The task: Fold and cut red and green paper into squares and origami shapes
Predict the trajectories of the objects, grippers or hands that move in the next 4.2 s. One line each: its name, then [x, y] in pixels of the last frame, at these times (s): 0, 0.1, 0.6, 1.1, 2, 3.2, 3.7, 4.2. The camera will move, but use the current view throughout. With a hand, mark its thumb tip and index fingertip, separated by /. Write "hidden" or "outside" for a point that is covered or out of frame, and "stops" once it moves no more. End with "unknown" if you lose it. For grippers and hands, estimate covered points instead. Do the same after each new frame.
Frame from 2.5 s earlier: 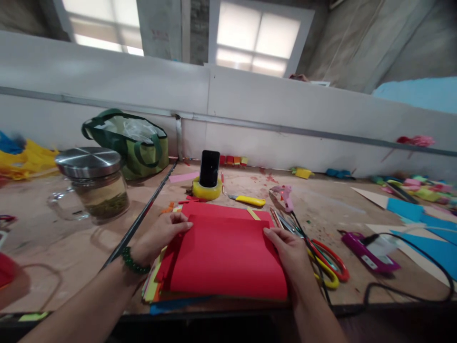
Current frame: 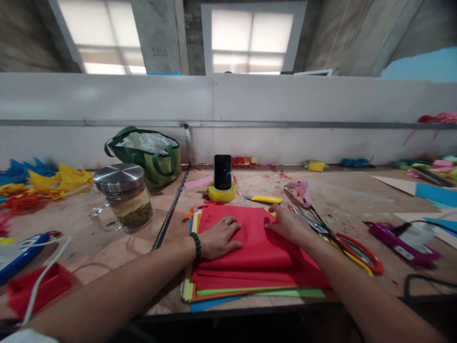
red paper sheet: [246, 243] [247, 245] [245, 247] [244, 248] [254, 255] [245, 253] stops
left hand: [242, 243]/[242, 227] [247, 253]/[244, 226] [245, 248]/[248, 228] [246, 253]/[249, 228] [246, 277]/[261, 277] [213, 306]/[214, 273] [220, 315]/[209, 272] [241, 312]/[225, 258]
right hand: [267, 224]/[267, 215] [258, 231]/[256, 225] [262, 262]/[242, 258] [253, 285]/[251, 286] [291, 289]/[275, 286] [300, 286]/[277, 278] [279, 284]/[256, 279] [282, 281]/[255, 269]

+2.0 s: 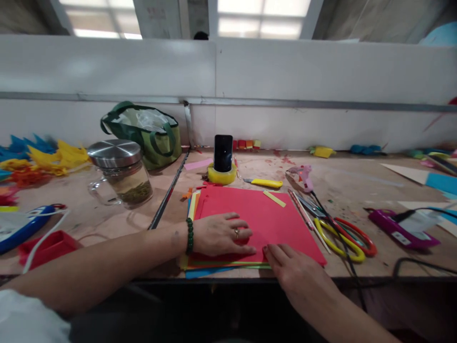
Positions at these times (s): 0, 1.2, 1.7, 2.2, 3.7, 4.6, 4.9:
red paper sheet: [250, 233] [241, 230] [243, 230] [242, 230] hidden [246, 223] [250, 226]
left hand: [240, 252]/[255, 252] [207, 274]/[209, 246] [213, 282]/[205, 246] [232, 280]/[221, 234] unknown
right hand: [283, 264]/[268, 261] [292, 261]/[270, 254] [271, 259]/[250, 254] [274, 257]/[249, 244] [341, 234]/[329, 231] [351, 230]/[350, 238] [355, 228]/[349, 229]

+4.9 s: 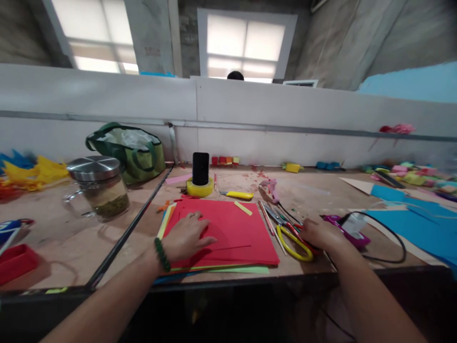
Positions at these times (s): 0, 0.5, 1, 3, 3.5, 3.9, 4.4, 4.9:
red paper sheet: [216, 232] [216, 231] [215, 233] [219, 239] [221, 236] [223, 239] [226, 244] [226, 243]
green utility knife: hidden hidden hidden hidden [283, 239] [289, 259] [292, 276] [294, 278]
left hand: [215, 237]/[211, 226] [219, 236]/[213, 213] [217, 235]/[212, 213] [224, 236]/[219, 208] [224, 228]/[225, 217] [232, 228]/[232, 215] [231, 255]/[239, 231] unknown
right hand: [307, 231]/[305, 234] [309, 228]/[308, 233] [313, 237]/[315, 242] unknown

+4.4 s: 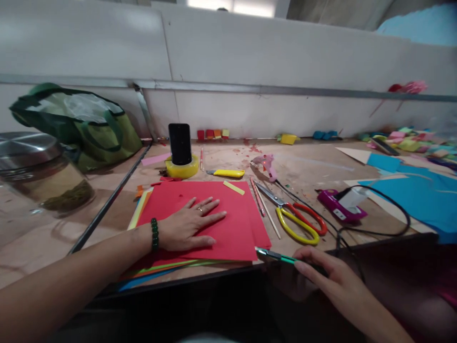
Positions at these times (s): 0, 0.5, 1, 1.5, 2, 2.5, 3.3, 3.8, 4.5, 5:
red paper sheet: [211, 231] [211, 230] [212, 229] [209, 221] [206, 220] [207, 220] [208, 221] [208, 221] [209, 222] [209, 224]
green utility knife: [284, 259] [286, 263] [287, 263] [287, 243] [288, 254] [287, 259] [285, 260] [274, 261] [276, 256] [273, 262]
right hand: [295, 261]/[292, 265] [297, 267]/[287, 260] [302, 268]/[292, 261] [296, 248]/[289, 242] [301, 257]/[291, 250] [298, 262]/[290, 256] [293, 262]/[284, 256] [284, 262]/[274, 255] [284, 261]/[275, 252] [282, 263]/[273, 256]

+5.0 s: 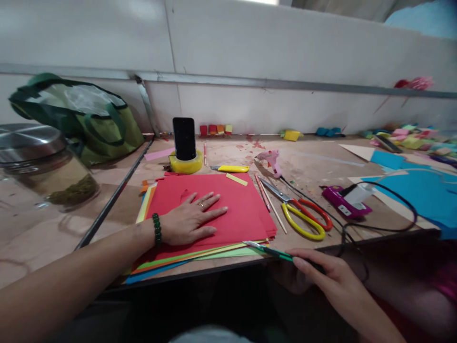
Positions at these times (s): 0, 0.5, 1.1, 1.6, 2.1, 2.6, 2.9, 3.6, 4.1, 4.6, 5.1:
green utility knife: [280, 255] [270, 256] [282, 257] [270, 261] [248, 259] [230, 260] [224, 262] [212, 268] [307, 207] [282, 199] [282, 194]
right hand: [289, 257]/[280, 250] [282, 257]/[272, 251] [289, 257]/[278, 248] [282, 260]/[273, 255] [266, 261]/[258, 254] [249, 260]/[242, 253] [244, 261]/[237, 253] [233, 264]/[226, 256] [319, 225]/[310, 211] [280, 212]/[278, 203] [253, 245]/[251, 218]

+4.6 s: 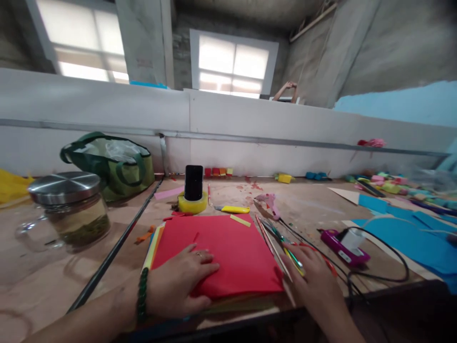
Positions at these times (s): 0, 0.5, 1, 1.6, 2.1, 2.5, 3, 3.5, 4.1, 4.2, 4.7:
red paper sheet: [228, 265] [218, 270] [229, 265] [220, 269] [224, 268] [218, 257] [216, 258] [216, 259] [216, 275] [217, 276] [215, 280]
red paper half sheet: hidden hidden [179, 252] [151, 245] stops
left hand: [208, 304]/[224, 270] [164, 287]/[188, 268] [133, 252]/[146, 237] [189, 295]/[187, 255] [210, 273]/[204, 288] [201, 269]/[200, 277] [201, 267]/[202, 268] [228, 241]/[217, 237] [225, 248]/[215, 250] [225, 248]/[220, 251] [227, 248]/[226, 252]
right hand: [283, 257]/[279, 247] [260, 298]/[256, 264] [264, 289]/[253, 290] [247, 290]/[237, 298] [247, 262]/[241, 247] [229, 259]/[234, 247] [223, 254]/[243, 246] [239, 250]/[261, 245] [232, 246]/[250, 254] stops

